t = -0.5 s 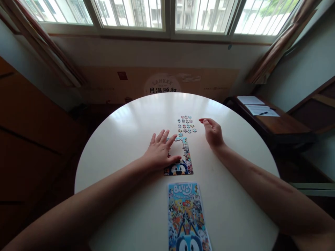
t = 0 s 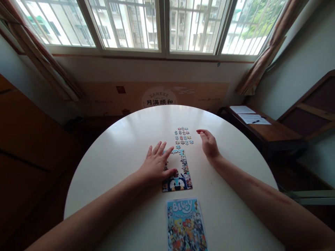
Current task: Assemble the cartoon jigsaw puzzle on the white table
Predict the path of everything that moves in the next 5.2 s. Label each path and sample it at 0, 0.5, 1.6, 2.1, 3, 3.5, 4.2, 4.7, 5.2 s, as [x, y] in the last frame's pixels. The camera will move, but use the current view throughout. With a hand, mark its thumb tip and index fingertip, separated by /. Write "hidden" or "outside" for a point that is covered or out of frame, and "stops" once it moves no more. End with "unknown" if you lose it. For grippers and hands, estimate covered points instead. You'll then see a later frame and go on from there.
small dark multicolored jigsaw piece: [176, 132] [176, 132] [168, 136] [165, 141] [168, 146] [174, 143] [182, 164] [182, 163] [179, 162]
left hand: [176, 171]/[174, 149] [176, 171]/[172, 149] [168, 156]/[167, 147] [160, 150]/[160, 142] [160, 149]/[161, 142] [165, 147]/[166, 143] [181, 167]/[181, 168] [179, 166]/[181, 165] [178, 164]/[180, 164]
right hand: [201, 132]/[196, 132] [194, 126]/[191, 123] [172, 138]/[169, 138] [167, 144]/[166, 143] [170, 147]/[169, 147] [176, 145]/[177, 143] [185, 167]/[184, 164] [185, 165]/[182, 163] [186, 164]/[185, 161]

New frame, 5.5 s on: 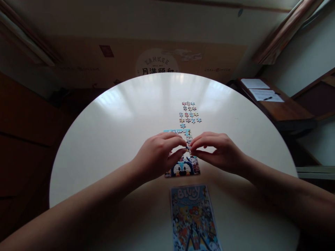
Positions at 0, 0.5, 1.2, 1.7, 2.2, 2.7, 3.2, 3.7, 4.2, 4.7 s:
small dark multicolored jigsaw piece: [188, 149] [186, 154] [184, 156] stops
left hand: [185, 150]/[187, 149] [177, 148]/[181, 151] [178, 153]/[180, 157] [171, 142]/[175, 145] [167, 142]/[177, 151] [170, 149]/[186, 157] [172, 149]/[185, 158] [142, 123]/[154, 119] [144, 123]/[152, 120] [148, 125]/[157, 123]
right hand: [193, 154]/[190, 153] [191, 157]/[188, 159] [190, 159]/[188, 158] [203, 143]/[193, 147] [201, 151]/[189, 156] [200, 152]/[190, 159] [201, 150]/[192, 158] [212, 122]/[202, 118] [211, 122]/[204, 110] [207, 120]/[204, 109]

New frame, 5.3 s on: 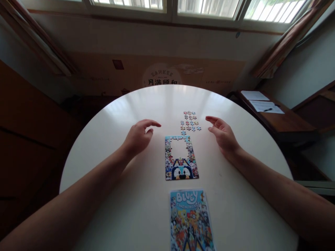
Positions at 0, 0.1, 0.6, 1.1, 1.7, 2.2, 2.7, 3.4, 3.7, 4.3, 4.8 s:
small blue and multicolored jigsaw piece: [186, 117] [186, 117] [186, 117] [186, 117] [186, 117] [186, 117] [186, 117] [184, 117] [183, 118] [179, 118] [180, 142]
left hand: [152, 128]/[160, 126] [151, 127]/[159, 124] [153, 128]/[160, 125] [154, 128]/[162, 126] [156, 130]/[160, 130] [155, 130]/[160, 131] [157, 131]/[162, 132] [166, 144]/[167, 140] [165, 146]/[167, 140] [165, 142]/[169, 137] [175, 145]/[178, 140]
right hand: [208, 126]/[206, 117] [209, 127]/[207, 116] [210, 127]/[206, 117] [210, 127]/[206, 116] [207, 126]/[204, 117] [211, 124]/[209, 116] [196, 122]/[191, 122] [182, 116]/[185, 112] [180, 117]/[183, 114] [176, 118]/[179, 120] [181, 142]/[179, 135]

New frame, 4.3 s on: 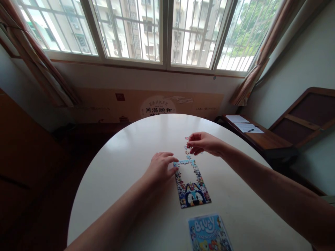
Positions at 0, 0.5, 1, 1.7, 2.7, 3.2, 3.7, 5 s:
small blue and multicolored jigsaw piece: [187, 145] [191, 166] [192, 171] [192, 166] [191, 174] [190, 180] stops
left hand: [176, 168]/[179, 163] [188, 170]/[191, 165] [192, 172]/[194, 169] [190, 169]/[189, 166] [186, 174]/[186, 169] [184, 181]/[185, 173] [183, 181]/[185, 173] [186, 186]/[194, 184]
right hand: [185, 145]/[187, 146] [194, 166]/[189, 161] [195, 172]/[191, 167] [199, 174]/[196, 174] [197, 177]/[194, 179] [197, 181]/[195, 185] [196, 181]/[196, 185] [211, 142]/[208, 142]

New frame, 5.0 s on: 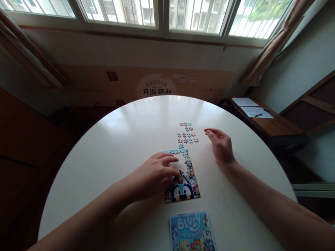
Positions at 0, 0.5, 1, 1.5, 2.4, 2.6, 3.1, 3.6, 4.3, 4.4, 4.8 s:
small orange and multicolored jigsaw piece: [191, 129] [191, 129] [191, 129] [191, 129] [204, 136] [206, 138] [177, 167] stops
left hand: [172, 181]/[182, 179] [172, 183]/[183, 179] [171, 182]/[181, 179] [159, 156]/[164, 149] [158, 153]/[162, 147] [160, 155]/[164, 150] [165, 165]/[169, 157] [165, 165]/[170, 157] [168, 169]/[174, 164] [171, 173]/[179, 169] [174, 175]/[181, 171]
right hand: [207, 131]/[204, 131] [204, 132]/[201, 129] [200, 127]/[196, 124] [196, 129]/[191, 129] [205, 139]/[205, 137] [205, 142]/[207, 139] [178, 172]/[177, 166] [179, 170]/[177, 168] [188, 128]/[193, 134] [199, 120]/[203, 126] [209, 118]/[209, 123]

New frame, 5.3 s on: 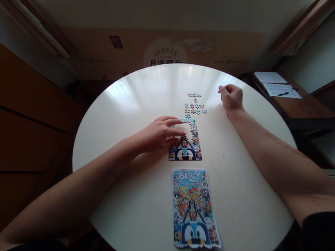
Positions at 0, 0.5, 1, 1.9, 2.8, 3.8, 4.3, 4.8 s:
left hand: [177, 140]/[186, 136] [159, 109]/[161, 111] [144, 98]/[147, 104] [146, 100]/[149, 105] [146, 98]/[149, 104] [148, 100]/[151, 105] stops
right hand: [218, 87]/[217, 93] [218, 88]/[217, 94] [208, 92]/[205, 87] [206, 91]/[199, 93] [209, 110]/[199, 110] [214, 115]/[206, 113] [212, 118]/[209, 117] [211, 119]/[210, 118]

